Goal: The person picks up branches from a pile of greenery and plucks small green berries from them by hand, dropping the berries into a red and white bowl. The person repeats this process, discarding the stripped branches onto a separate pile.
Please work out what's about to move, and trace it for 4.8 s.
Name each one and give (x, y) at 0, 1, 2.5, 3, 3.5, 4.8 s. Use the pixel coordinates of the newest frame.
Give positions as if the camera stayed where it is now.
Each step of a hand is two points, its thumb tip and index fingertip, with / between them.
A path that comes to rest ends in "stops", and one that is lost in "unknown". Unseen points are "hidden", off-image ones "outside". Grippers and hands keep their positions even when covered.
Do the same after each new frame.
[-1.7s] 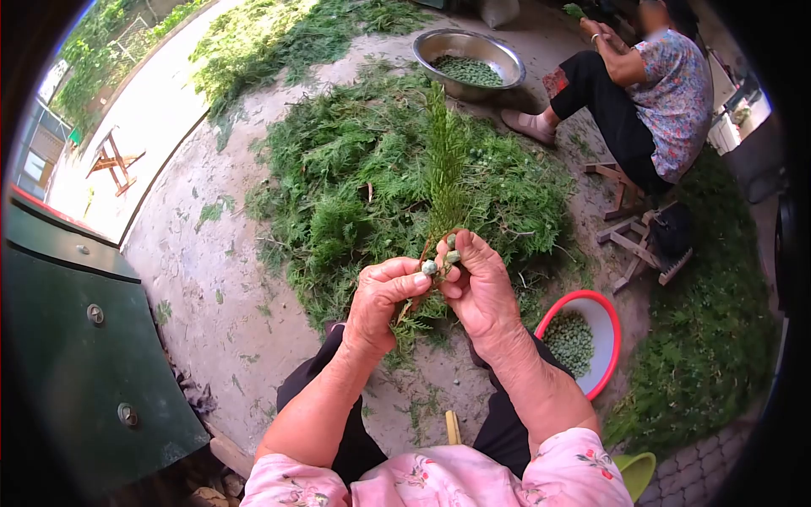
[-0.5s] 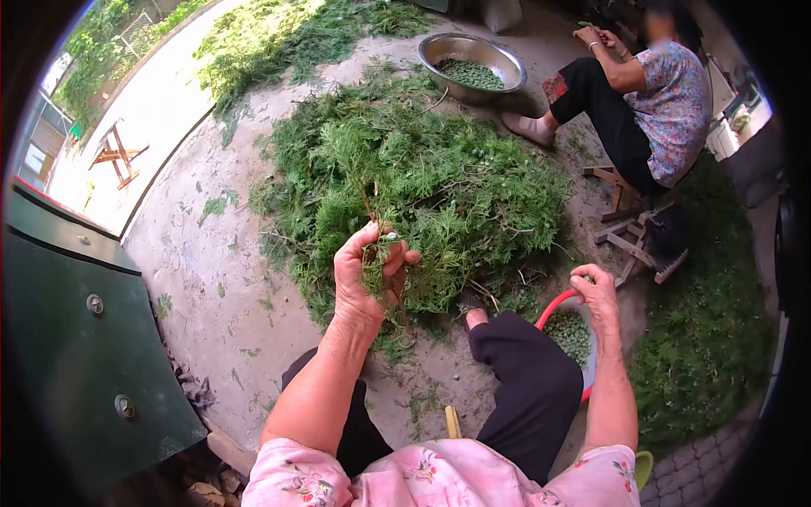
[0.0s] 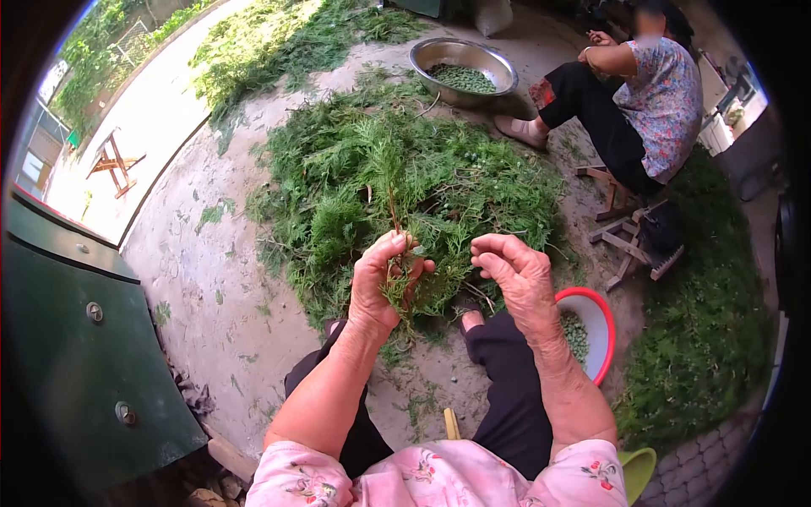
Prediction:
green cypress sprig: (394, 215) (365, 222) (419, 281) (432, 329) (381, 260) hidden
small green berry: (422, 232) (498, 220) hidden hidden hidden hidden
left hand: (400, 236)/(407, 239) (383, 231)/(381, 244) (427, 275)/(425, 274) (436, 345)/(435, 343) (343, 255)/(347, 250) (417, 312)/(419, 295)
right hand: (486, 259)/(482, 247) (499, 219)/(497, 208) (566, 279)/(562, 267) (597, 327)/(604, 310) (488, 348)/(485, 328) (485, 299)/(484, 285)

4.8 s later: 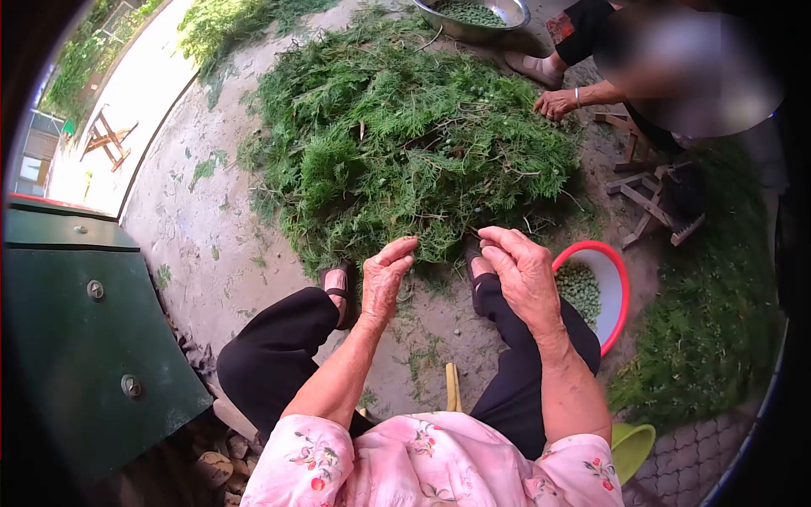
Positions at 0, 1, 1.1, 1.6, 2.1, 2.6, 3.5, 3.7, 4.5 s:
forked cypress branch with berries: hidden (366, 245) (366, 245) (366, 245) (375, 263) (460, 264) (439, 427) (442, 423) (452, 413)
left hand: (410, 261)/(413, 242) (360, 250)/(364, 238) (365, 253)/(366, 237) (364, 254)/(357, 239) (354, 263)/(352, 242) (424, 226)/(426, 189) (434, 414)/(435, 401) (443, 410)/(444, 397) (449, 393)/(449, 391)
right hand: (487, 250)/(486, 233) (474, 260)/(471, 242) (472, 263)/(469, 243) (480, 266)/(478, 247) (507, 265)/(500, 249) (496, 285)/(484, 286) (438, 409)/(451, 385) (448, 397)/(450, 380) (497, 368)/(486, 359)

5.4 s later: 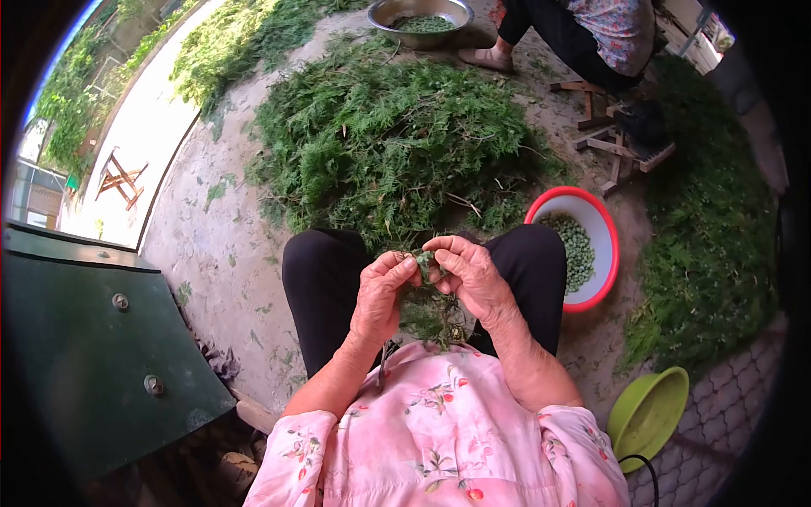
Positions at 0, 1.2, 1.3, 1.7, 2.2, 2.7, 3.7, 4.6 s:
forked cypress branch with berries: (428, 298) (439, 300) (440, 300) (450, 292) (436, 280) (428, 270) (434, 272) (428, 274)
left hand: (413, 261)/(414, 267) (444, 270)/(440, 285) (443, 268)/(440, 281) (445, 270)/(439, 278) (398, 236)/(401, 241) (384, 218)/(390, 220) (429, 257)/(431, 255) (433, 262)/(437, 267)
right hand: (443, 247)/(432, 246) (438, 242)/(442, 232) (440, 242)/(444, 233) (487, 218)/(492, 209) (617, 235)/(623, 225) (461, 263)/(456, 246) (451, 238)/(451, 201) (469, 215)/(463, 198)

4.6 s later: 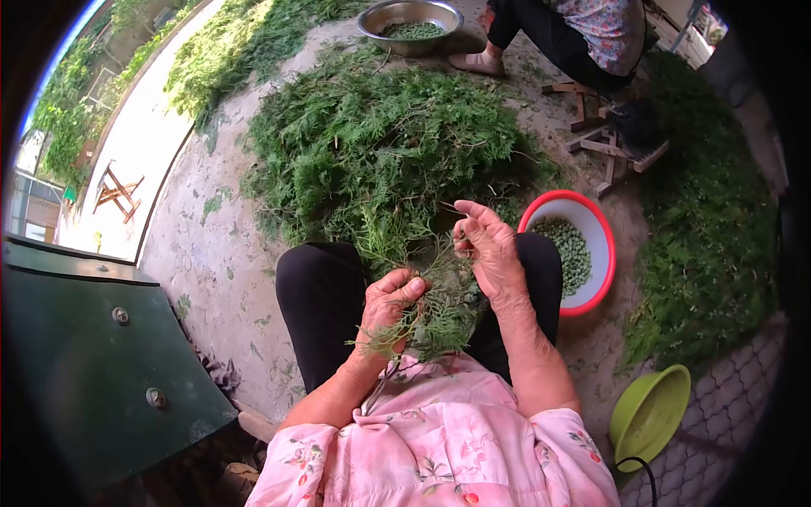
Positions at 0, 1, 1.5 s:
forked cypress branch with berries: (418, 289) (411, 279) (400, 274)
left hand: (423, 277)/(427, 281) (423, 279)/(423, 277) (414, 269)/(413, 269)
right hand: (458, 228)/(452, 211) (437, 254)/(437, 250) (457, 245)/(453, 237)

